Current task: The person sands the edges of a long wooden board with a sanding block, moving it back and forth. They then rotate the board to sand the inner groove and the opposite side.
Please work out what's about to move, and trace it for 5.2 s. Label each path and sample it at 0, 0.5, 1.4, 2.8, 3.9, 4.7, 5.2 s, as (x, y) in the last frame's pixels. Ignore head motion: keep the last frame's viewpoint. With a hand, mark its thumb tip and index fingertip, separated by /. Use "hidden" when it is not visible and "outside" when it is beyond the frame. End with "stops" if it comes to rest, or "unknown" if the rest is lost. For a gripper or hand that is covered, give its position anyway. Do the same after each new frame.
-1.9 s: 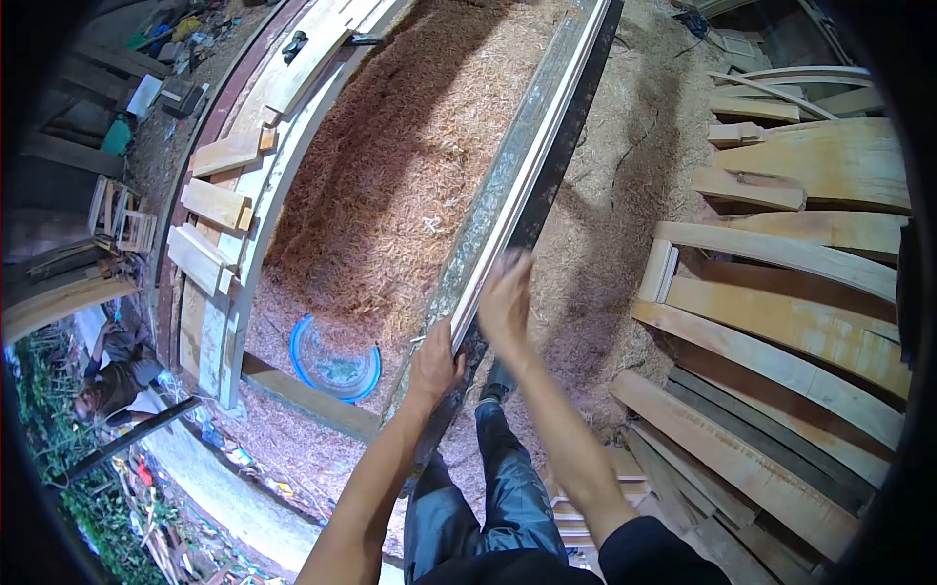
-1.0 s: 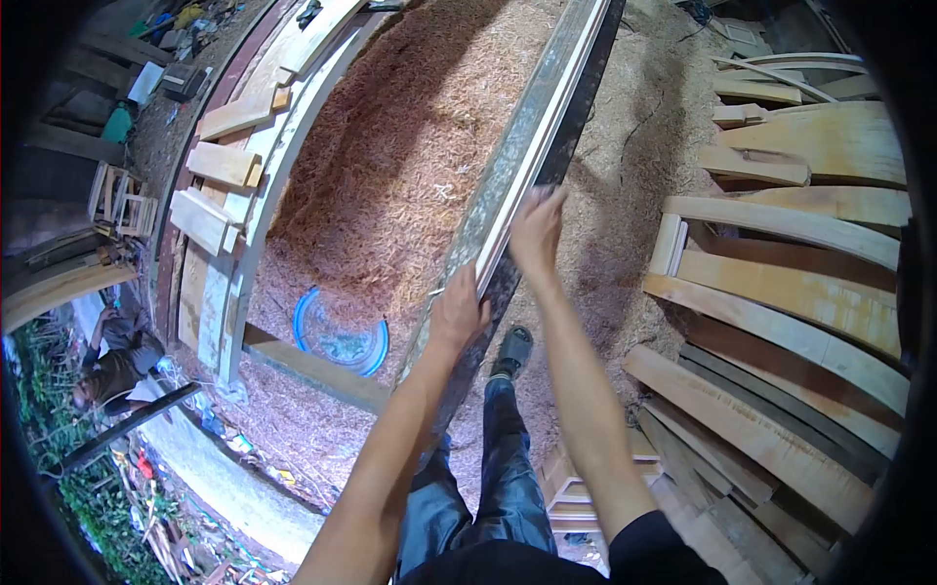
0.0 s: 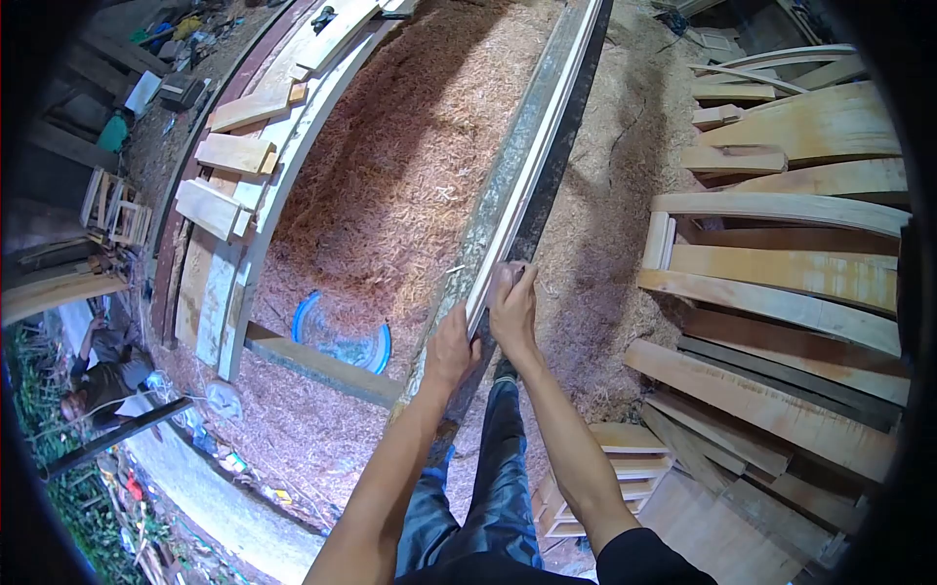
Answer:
sanding block: (508, 275) (528, 241) (542, 192) (562, 153) (581, 94) (575, 111) (564, 139)
long grooved wooden board: (523, 193) (521, 196) (522, 189) (550, 122) stops
left hand: (473, 337)/(459, 299) (475, 339)/(461, 300) (475, 340)/(461, 301) (533, 199)/(520, 173) stops
right hand: (509, 268)/(517, 263) (538, 225)/(541, 227) (535, 188)/(540, 195) (553, 149)/(556, 152) (575, 87)/(576, 98) (569, 103)/(572, 109) (559, 135)/(562, 140)

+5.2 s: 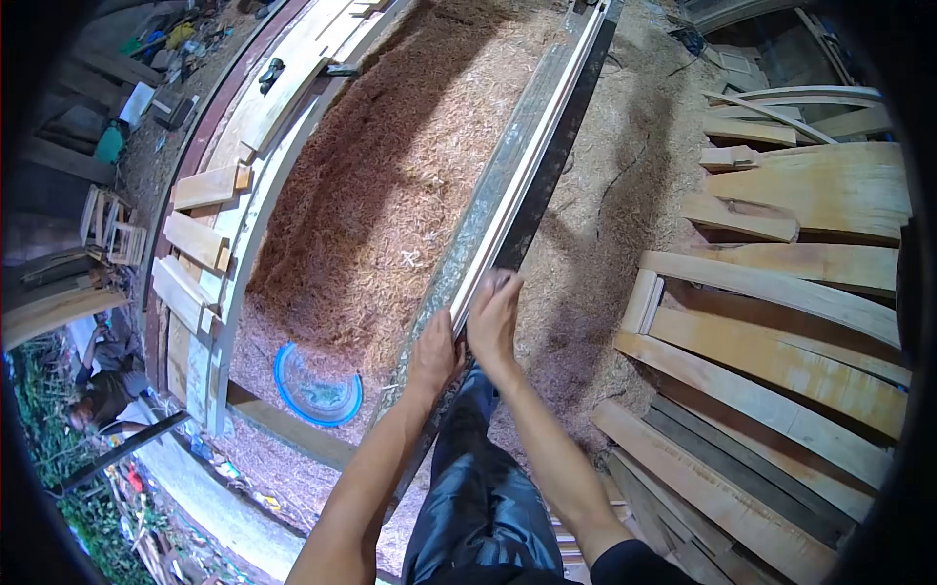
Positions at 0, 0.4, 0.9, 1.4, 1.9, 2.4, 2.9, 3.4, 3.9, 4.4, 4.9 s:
sanding block: (498, 279) (540, 192) (528, 219) (560, 137) (551, 161) (556, 155) (545, 172) (567, 127) (586, 75) (581, 94) (560, 143)
long grooved wooden board: (493, 240) (494, 240) (495, 235) (505, 217) (515, 195) (520, 183) (523, 176) (523, 178) (527, 172) (533, 161) (533, 162)
left hand: (459, 337)/(446, 310) (459, 339)/(445, 311) (458, 338)/(445, 309) (460, 339)/(445, 307) (504, 243)/(492, 210) (515, 236)/(501, 199) (520, 236)/(501, 194) (510, 234)/(499, 200) (506, 232)/(496, 196) stops
right hand: (490, 278)/(497, 276) (530, 183)/(534, 194) (524, 212)/(527, 220) (559, 126)/(564, 131) (542, 154)/(548, 161) (548, 149)/(551, 155) (539, 165)/(542, 170) (560, 121)/(559, 131) (586, 67)/(584, 76) (575, 88)/(574, 99) (554, 138)/(559, 140)

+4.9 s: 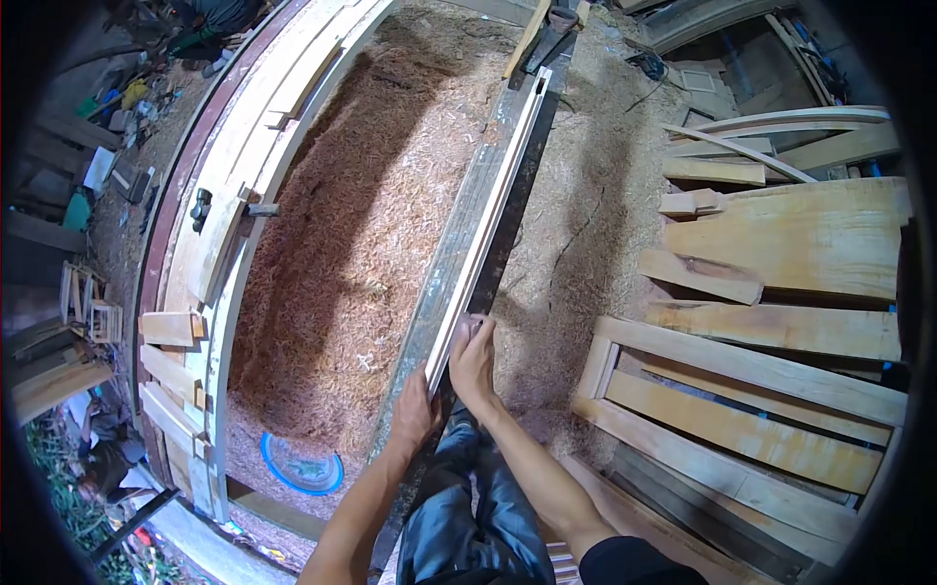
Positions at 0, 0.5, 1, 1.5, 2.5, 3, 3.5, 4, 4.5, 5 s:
sanding block: (471, 325) (486, 285) (525, 180) (547, 113) (529, 137) (458, 309) (455, 310) (473, 278) (492, 225) (522, 115)
long grooved wooden board: (454, 320) (453, 318) (473, 262) (484, 229) (489, 226) (451, 324) (460, 302) (465, 276) (471, 262) (484, 235)
left hand: (435, 394)/(421, 360) (442, 375)/(427, 363) (484, 268)/(469, 254) (488, 241)/(478, 228) (490, 244)/(478, 230) (455, 355)/(436, 337) (455, 347)/(435, 332) (455, 351)/(436, 334) (456, 351)/(436, 335) (501, 212)/(490, 197)
right hand: (464, 323)/(472, 317) (476, 285)/(486, 282) (517, 179)/(520, 187) (543, 106)/(546, 114) (518, 142)/(527, 131) (460, 329)/(451, 296) (463, 307)/(452, 300) (482, 291)/(462, 266) (494, 240)/(479, 219) (518, 132)/(509, 114)

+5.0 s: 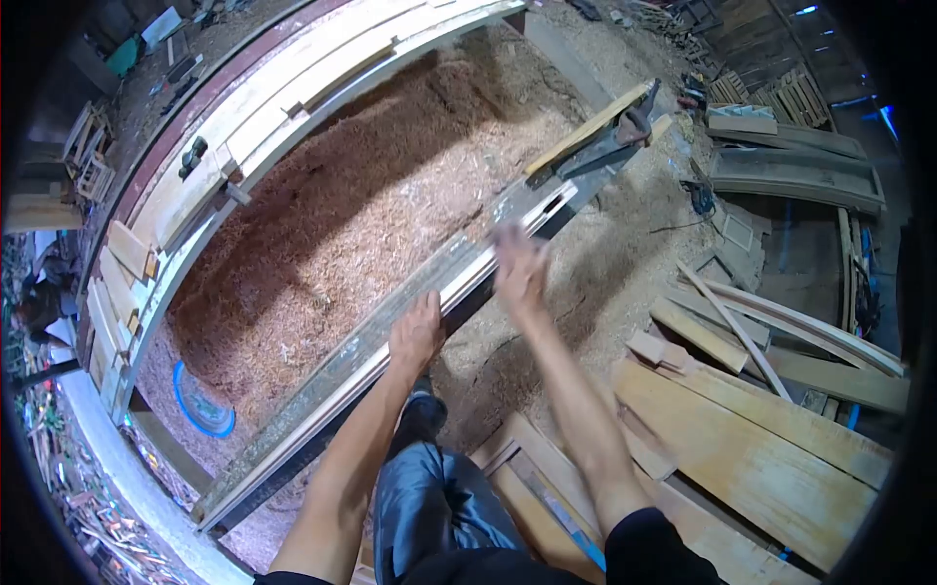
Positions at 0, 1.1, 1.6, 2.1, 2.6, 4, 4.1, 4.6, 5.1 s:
sanding block: (508, 237) (348, 389) (291, 440) (286, 449) (286, 455) (236, 492) (234, 492) (218, 512) (207, 521)
long grooved wooden board: (408, 336) (341, 397) (276, 459) (253, 483) (258, 477) (226, 514) (223, 518) (231, 507) (221, 518)
left hand: (437, 320)/(433, 303) (321, 430)/(306, 414) (254, 504)/(247, 489) (234, 514)/(228, 507) (225, 514)/(222, 513) (201, 536)/(195, 530) stops
right hand: (493, 254)/(496, 229) (351, 400)/(338, 378) (293, 446)/(284, 428) (288, 451)/(277, 441) (290, 462)/(278, 444) (239, 492)/(224, 483) (237, 493)/(223, 484) (222, 515)/(209, 508) (213, 524)/(196, 516)

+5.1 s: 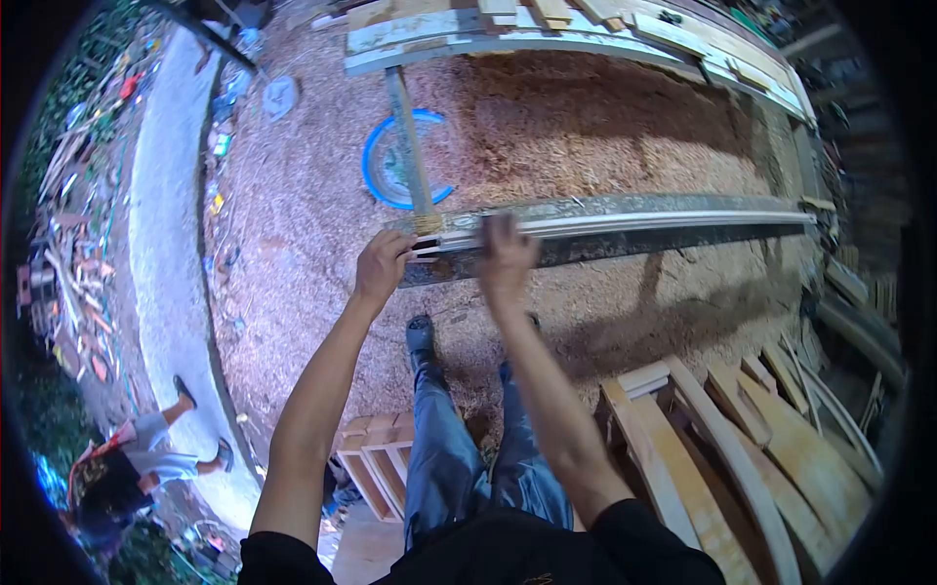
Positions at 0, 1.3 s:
sanding block: (496, 230) (566, 223)
long grooved wooden board: (612, 224) (659, 220)
left hand: (411, 256)/(412, 243) (428, 211)/(417, 210)
right hand: (487, 244)/(493, 209) (563, 234)/(564, 209)

